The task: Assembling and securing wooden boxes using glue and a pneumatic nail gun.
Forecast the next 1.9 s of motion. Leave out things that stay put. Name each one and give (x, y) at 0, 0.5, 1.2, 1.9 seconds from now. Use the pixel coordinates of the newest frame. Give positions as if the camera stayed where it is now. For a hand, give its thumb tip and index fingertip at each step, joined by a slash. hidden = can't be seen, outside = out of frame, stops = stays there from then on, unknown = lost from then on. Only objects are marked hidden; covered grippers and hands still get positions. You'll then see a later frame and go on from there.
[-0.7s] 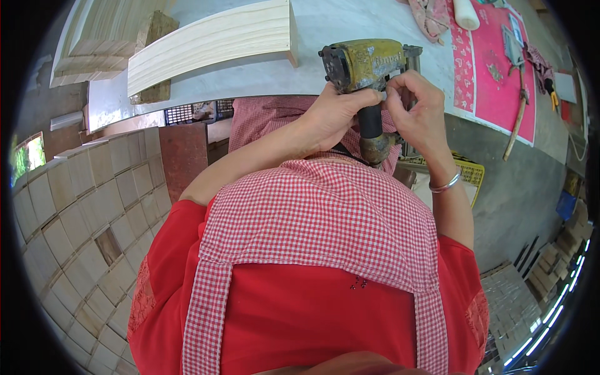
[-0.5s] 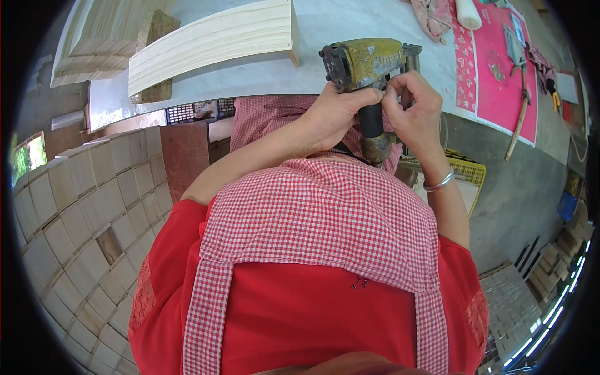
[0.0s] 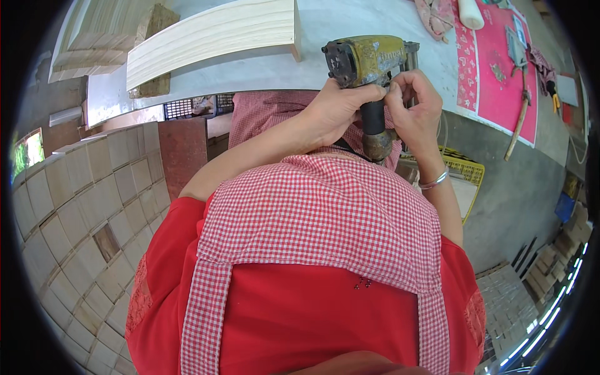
right hand: (393, 85)/(395, 85) (411, 90)/(413, 90) (398, 92)/(400, 88) (420, 84)/(423, 85)

